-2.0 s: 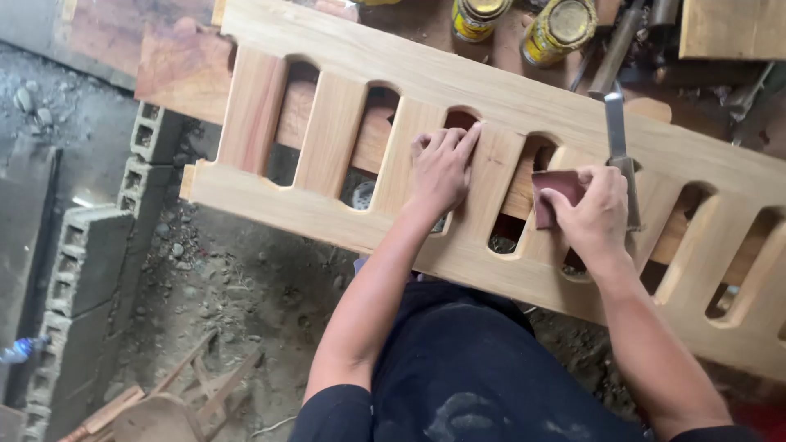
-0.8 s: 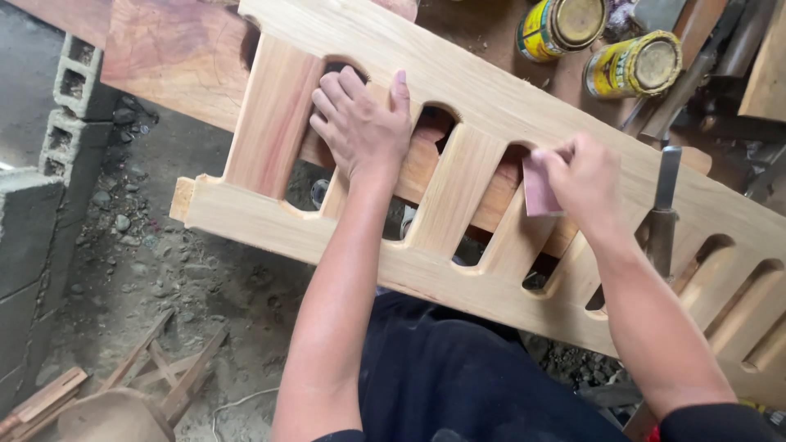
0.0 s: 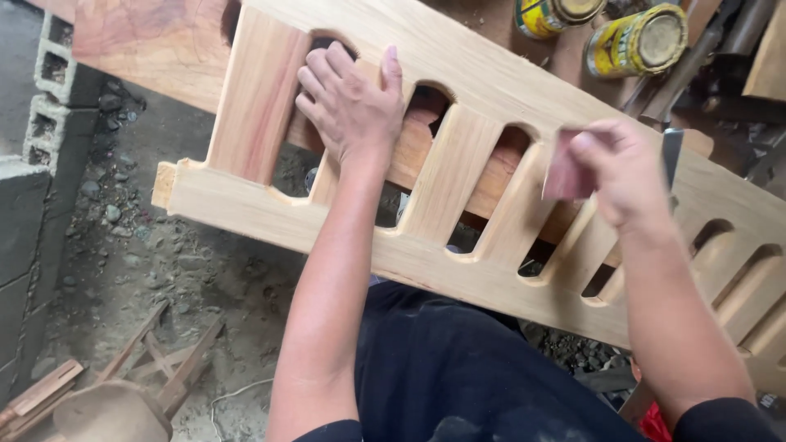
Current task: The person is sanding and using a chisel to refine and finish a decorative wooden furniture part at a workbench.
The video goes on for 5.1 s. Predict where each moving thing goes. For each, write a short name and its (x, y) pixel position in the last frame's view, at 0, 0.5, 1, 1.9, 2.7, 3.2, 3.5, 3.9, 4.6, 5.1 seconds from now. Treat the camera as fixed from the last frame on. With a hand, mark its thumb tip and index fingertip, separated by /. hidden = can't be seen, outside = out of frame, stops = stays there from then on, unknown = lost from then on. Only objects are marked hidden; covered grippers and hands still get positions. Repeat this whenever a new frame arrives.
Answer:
maroon sandpaper piece: (567, 166) (541, 172) (545, 176) (572, 194) (641, 150) (637, 190) (597, 117) (587, 103) (587, 88) (585, 118)
left hand: (389, 51)/(345, 62) (394, 49)/(339, 47) (391, 48)/(336, 45) (405, 52)/(348, 49) (386, 67)/(343, 52) (551, 188)/(545, 148) (517, 194)/(503, 162) (495, 188)/(492, 161) (494, 195)/(491, 165) (493, 196)/(489, 164)
right hand: (578, 140)/(585, 128) (542, 131)/(560, 133) (536, 148)/(554, 151) (576, 149)/(583, 152) (664, 128)/(647, 119) (626, 186)/(629, 169) (576, 133)/(601, 106) (556, 124)/(577, 96) (555, 112)/(577, 98) (565, 131)/(591, 114)

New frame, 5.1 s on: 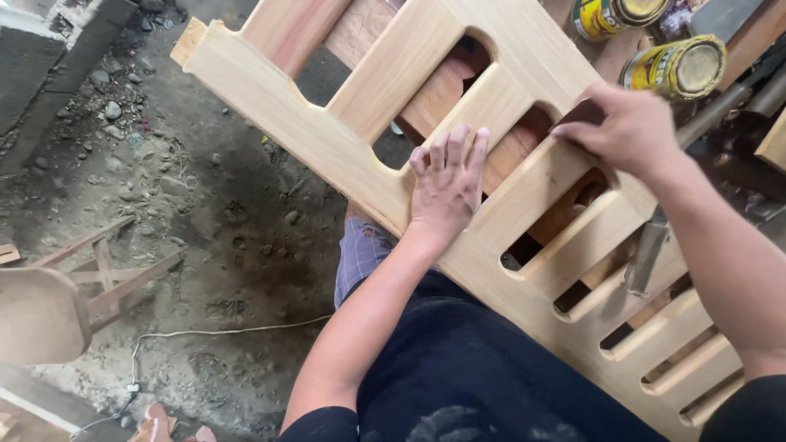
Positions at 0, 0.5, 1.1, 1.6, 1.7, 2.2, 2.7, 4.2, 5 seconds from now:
maroon sandpaper piece: (580, 118) (563, 119) (585, 109) (588, 103) (571, 121) (669, 260) (585, 350) (538, 270) (538, 270)
wooden-handled chisel: (652, 230) (652, 230) (652, 230) (652, 230) (652, 230) (652, 230) (652, 230) (685, 240) (519, 223)
left hand: (474, 169)/(481, 130) (475, 171)/(482, 132) (474, 171)/(481, 134) (475, 174)/(481, 133) (475, 168)/(481, 132) (532, 192)/(531, 140) (537, 194)/(540, 146) (550, 187)/(569, 133) (532, 168)/(559, 124)
right hand: (559, 124)/(586, 117) (541, 121)/(568, 112) (553, 115)/(579, 111) (562, 112)/(583, 103) (545, 138)/(573, 118) (662, 245)/(682, 255) (591, 337)/(598, 341) (632, 249)/(681, 257) (500, 236)/(521, 216)

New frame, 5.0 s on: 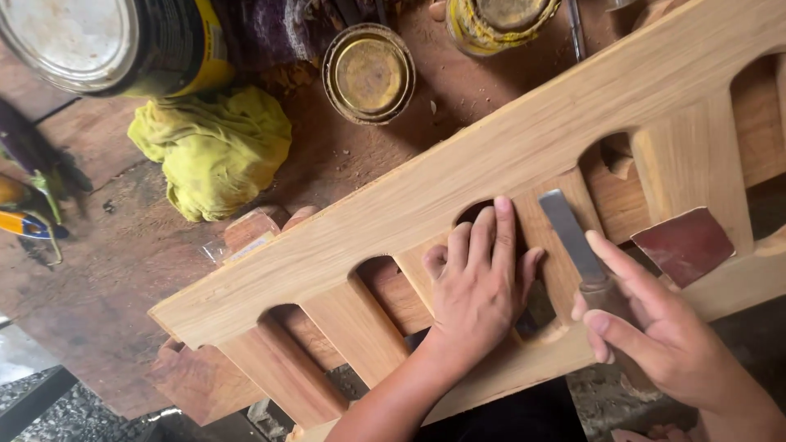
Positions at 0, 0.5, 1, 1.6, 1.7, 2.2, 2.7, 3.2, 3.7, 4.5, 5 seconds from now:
wooden-handled chisel: (597, 285) (575, 277) (573, 275) (574, 269) (573, 268) (575, 269) (579, 279) (579, 286) (568, 280) (574, 272) (737, 241)
left hand: (537, 252)/(498, 196) (509, 260)/(505, 211) (506, 264)/(503, 210) (503, 262)/(503, 206) (502, 262)/(503, 207) (501, 265)/(503, 209) (501, 265)/(492, 221) (505, 274)/(511, 221) (505, 267)/(514, 218) (505, 266)/(515, 215) (514, 249)/(507, 187)
right hand: (597, 322)/(591, 243) (570, 310)/(566, 238) (570, 311)/(563, 239) (568, 305)/(556, 234) (570, 303)/(560, 234) (575, 305)/(557, 235) (584, 322)/(553, 249) (574, 325)/(567, 250) (551, 314)/(555, 247) (564, 305)/(554, 236) (696, 273)/(706, 224)

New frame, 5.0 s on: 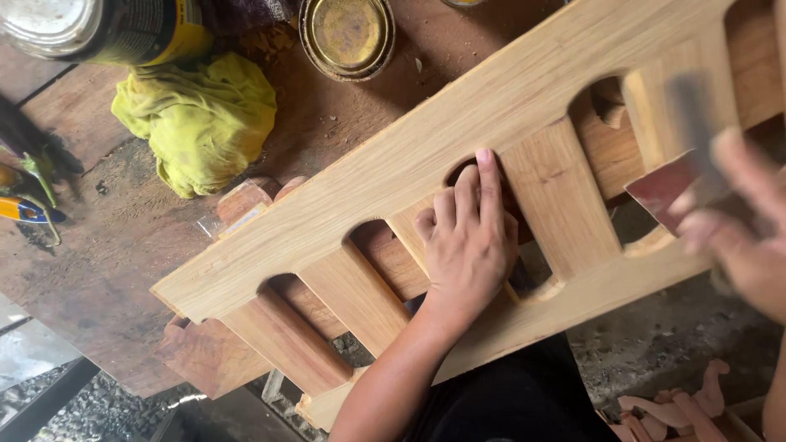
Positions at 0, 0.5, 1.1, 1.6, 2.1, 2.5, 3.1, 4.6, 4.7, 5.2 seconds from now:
maroon sandpaper piece: (666, 190) (666, 190) (643, 179) (508, 191) (506, 187) (507, 178) (574, 204) (511, 202) (515, 211) (504, 197)
wooden-handled chisel: (711, 178) (771, 103) (712, 56) stops
left hand: (496, 214)/(479, 151) (454, 277)/(460, 246) (206, 246)/(187, 240) (220, 238)/(197, 229) (229, 231)/(210, 223) (228, 226)/(206, 224) (226, 224)/(209, 222) (218, 230)/(207, 231) stops
right hand: (679, 218)/(683, 167) (713, 109)/(746, 54) (636, 166)/(687, 112) (492, 191)/(515, 175) (474, 165)/(495, 148) (469, 161)/(485, 145) (549, 204)/(554, 185) (481, 188)/(497, 180) (482, 197)/(506, 181) (470, 180)/(492, 167)

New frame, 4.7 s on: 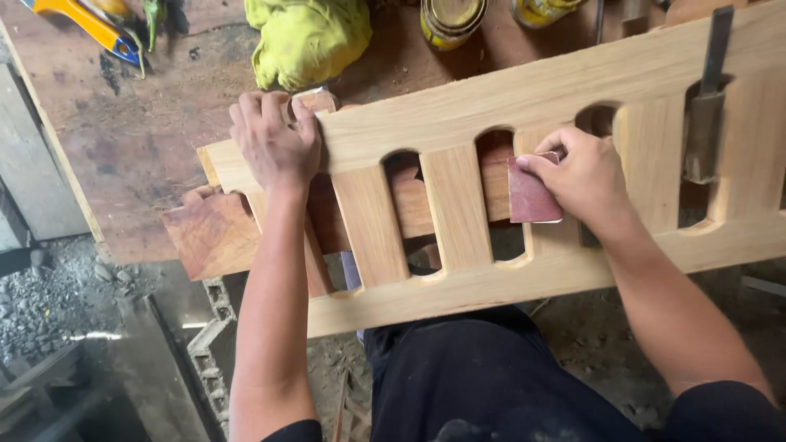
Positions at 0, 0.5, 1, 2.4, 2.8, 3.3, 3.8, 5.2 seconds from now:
maroon sandpaper piece: (533, 190) (529, 175) (522, 159) (594, 335) (578, 351) (547, 261) (509, 146) (406, 140)
left hand: (298, 102)/(288, 102) (298, 102)/(288, 104) (298, 102)/(289, 105) (477, 158)/(432, 104) (481, 163)/(438, 106) (394, 144)/(386, 118) (264, 104)/(261, 104) (243, 98)/(250, 103)
right hand: (521, 159)/(540, 156) (517, 143)/(535, 140) (508, 131)/(520, 125) (609, 316)/(597, 294) (594, 332)/(587, 313) (537, 229)/(544, 222) (488, 117)/(506, 110) (370, 142)/(375, 124)

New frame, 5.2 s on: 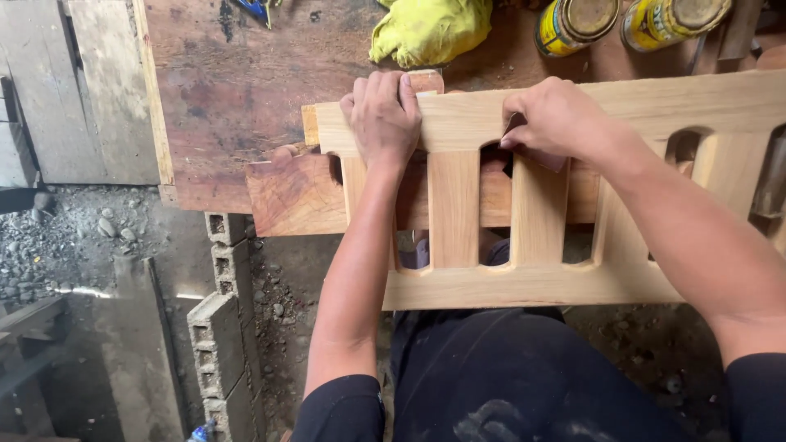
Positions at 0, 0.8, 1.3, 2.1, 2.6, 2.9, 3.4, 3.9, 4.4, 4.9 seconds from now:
maroon sandpaper piece: (540, 150) (485, 146) (489, 147) (485, 148) (494, 146) (500, 145) (509, 144) (497, 139) (522, 144) hidden
right hand: (503, 145)/(511, 129) (487, 142)/(487, 138) (489, 140)/(490, 142) (484, 147)/(488, 142) (485, 137)/(488, 139) (486, 143)/(488, 136) (506, 150)/(511, 139) (501, 149)/(503, 143) (502, 145)/(510, 129) (495, 141)/(492, 138)

